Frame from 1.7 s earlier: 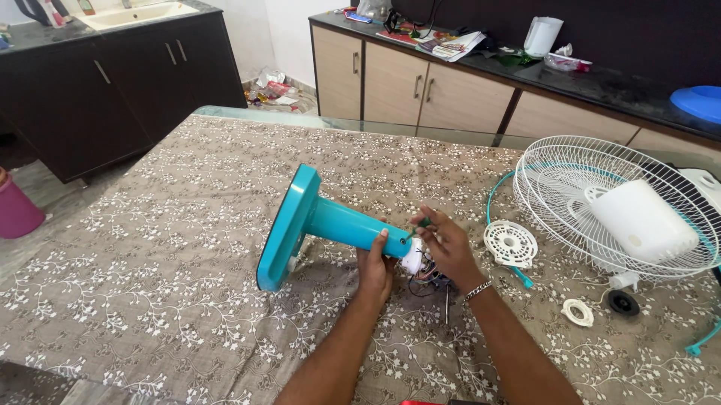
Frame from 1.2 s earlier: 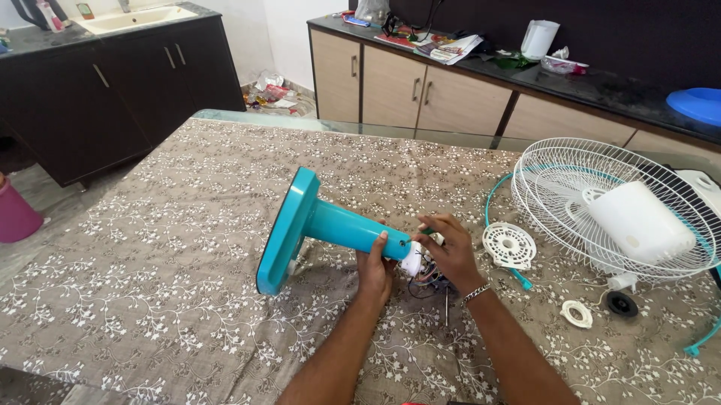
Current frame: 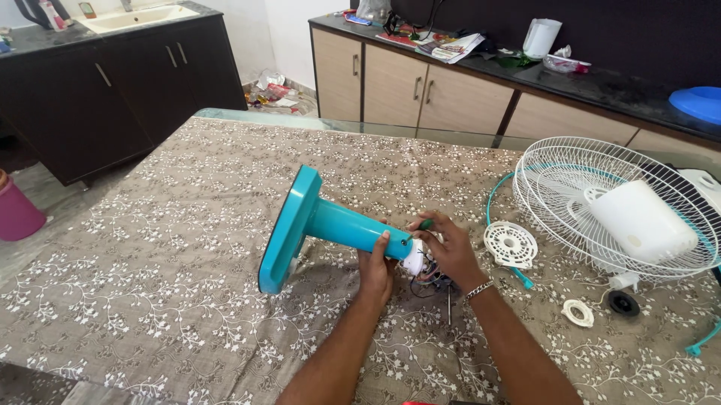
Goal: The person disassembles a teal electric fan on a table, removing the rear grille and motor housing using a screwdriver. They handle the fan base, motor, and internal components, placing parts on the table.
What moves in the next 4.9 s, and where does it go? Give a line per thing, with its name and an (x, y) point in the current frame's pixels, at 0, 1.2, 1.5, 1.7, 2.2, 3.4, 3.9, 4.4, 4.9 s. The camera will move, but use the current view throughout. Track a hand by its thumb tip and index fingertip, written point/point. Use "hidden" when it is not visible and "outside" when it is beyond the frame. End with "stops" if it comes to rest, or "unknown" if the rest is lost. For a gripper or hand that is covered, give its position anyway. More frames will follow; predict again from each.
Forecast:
right hand: (421, 234)/(419, 212) (410, 239)/(404, 214) (417, 238)/(409, 201) (412, 235)/(407, 220) (412, 234)/(410, 210) (422, 230)/(415, 211) (422, 234)/(417, 218) (417, 229)/(415, 217) (420, 231)/(420, 222)

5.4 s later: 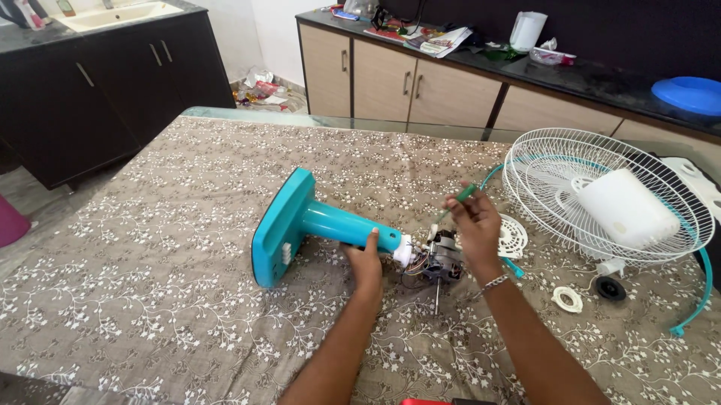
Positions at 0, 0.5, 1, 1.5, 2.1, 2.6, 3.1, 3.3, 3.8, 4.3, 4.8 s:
green-handled screwdriver: (456, 201) (486, 250) (488, 263) (490, 277) stops
round white perforated motor cover: (508, 237) (508, 237) (508, 237) (508, 237) (503, 232) (502, 221) (485, 236) (464, 253) (465, 259) (482, 250) (470, 253)
left hand: (375, 233)/(346, 233) (428, 290)/(418, 258) (435, 242)/(431, 233) (431, 228)/(425, 225) (439, 257)/(432, 233) (411, 279)/(434, 233) (411, 270)/(427, 235) (412, 267)/(422, 234) (412, 270)/(422, 231) (414, 266)/(418, 234) (410, 251)/(403, 225)
right hand: (451, 200)/(456, 183) (478, 254)/(479, 243) (471, 262)/(470, 259) (477, 242)/(480, 243) (502, 251)/(504, 240) (530, 221)/(537, 219) (507, 241)/(497, 230) (484, 247)/(486, 248) (481, 261)/(474, 250) (490, 257)/(481, 232) (468, 275)/(488, 222)

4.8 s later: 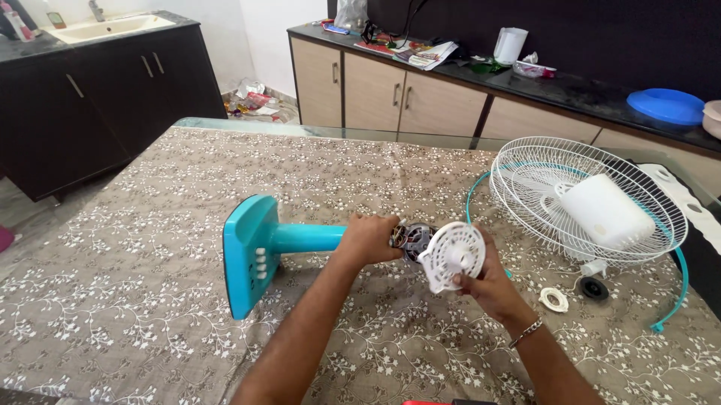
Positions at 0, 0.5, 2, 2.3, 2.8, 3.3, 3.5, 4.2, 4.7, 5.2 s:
round white perforated motor cover: (454, 255) (431, 256) (428, 248) (427, 248) (429, 250) (425, 248) (425, 251) (422, 260) (429, 262) (424, 253)
left hand: (399, 256)/(393, 230) (410, 257)/(392, 240) (409, 274)/(425, 234) (412, 281)/(423, 236) (435, 261)/(430, 244) (425, 257)/(424, 246) (428, 261)/(425, 251) (422, 267)/(423, 259) (429, 268)/(428, 257) (427, 256)/(419, 250)
right hand: (456, 278)/(474, 227) (432, 267)/(456, 239) (432, 249)/(435, 241) (432, 248)/(435, 240) (432, 254)/(435, 241) (428, 261)/(430, 249) (418, 270)/(441, 235) (416, 281)/(433, 233) (426, 268)/(435, 241) (417, 274)/(434, 239)

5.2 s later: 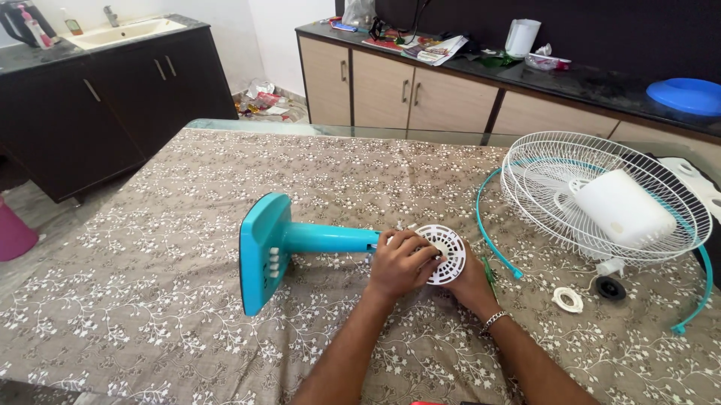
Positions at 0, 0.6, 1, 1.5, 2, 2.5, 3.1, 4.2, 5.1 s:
right hand: (432, 276)/(449, 241) (428, 292)/(462, 231) (429, 291)/(459, 232) (431, 291)/(457, 231) (438, 294)/(463, 233) (466, 280)/(473, 234) (448, 287)/(457, 241) (496, 269)/(498, 265) (496, 275)/(492, 275)

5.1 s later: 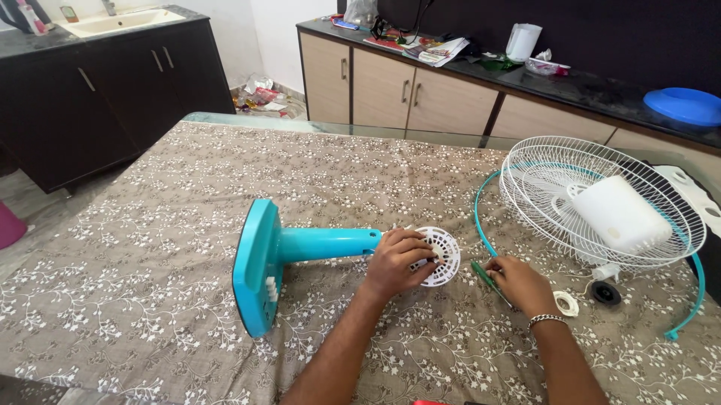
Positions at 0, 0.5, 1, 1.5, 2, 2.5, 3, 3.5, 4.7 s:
teal fan stand with attached motor: (322, 243) (323, 242) (323, 241) (323, 242) (322, 242) (324, 243) (325, 240) (327, 242) (333, 205)
round white perforated motor cover: (433, 256) (433, 256) (433, 255) (433, 256) (433, 259) (433, 261) (435, 276) (471, 255) (506, 244)
left hand: (438, 264)/(432, 256) (438, 264)/(432, 256) (438, 265)/(431, 255) (438, 263)/(433, 255) (435, 267)/(429, 257) (432, 268)/(427, 246) (432, 301)/(431, 242) (416, 246)/(407, 232) (359, 208)/(365, 215)
right hand: (491, 273)/(487, 273) (491, 269)/(492, 267) (492, 266)/(491, 261) (481, 250)/(481, 246) (490, 263)/(486, 262) (456, 261)/(455, 260) (458, 278)/(450, 269) (505, 252)/(491, 249) (483, 263)/(483, 262)

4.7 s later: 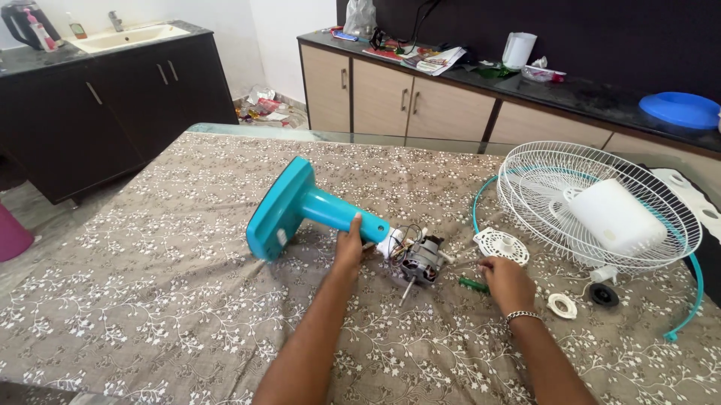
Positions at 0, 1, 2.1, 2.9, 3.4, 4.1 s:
teal fan stand with attached motor: (332, 211) (350, 200) (315, 220) (321, 199) (341, 175) (327, 229)
left hand: (358, 214)/(365, 222) (391, 217)/(382, 221) (356, 240)/(369, 217) (376, 211)/(356, 214) (387, 212)/(362, 208) (364, 227)/(365, 229)
right hand: (481, 267)/(481, 267) (485, 266)/(490, 262) (464, 266)/(458, 259) (415, 291)/(433, 241) (422, 267)/(452, 245) (442, 221)/(441, 234)

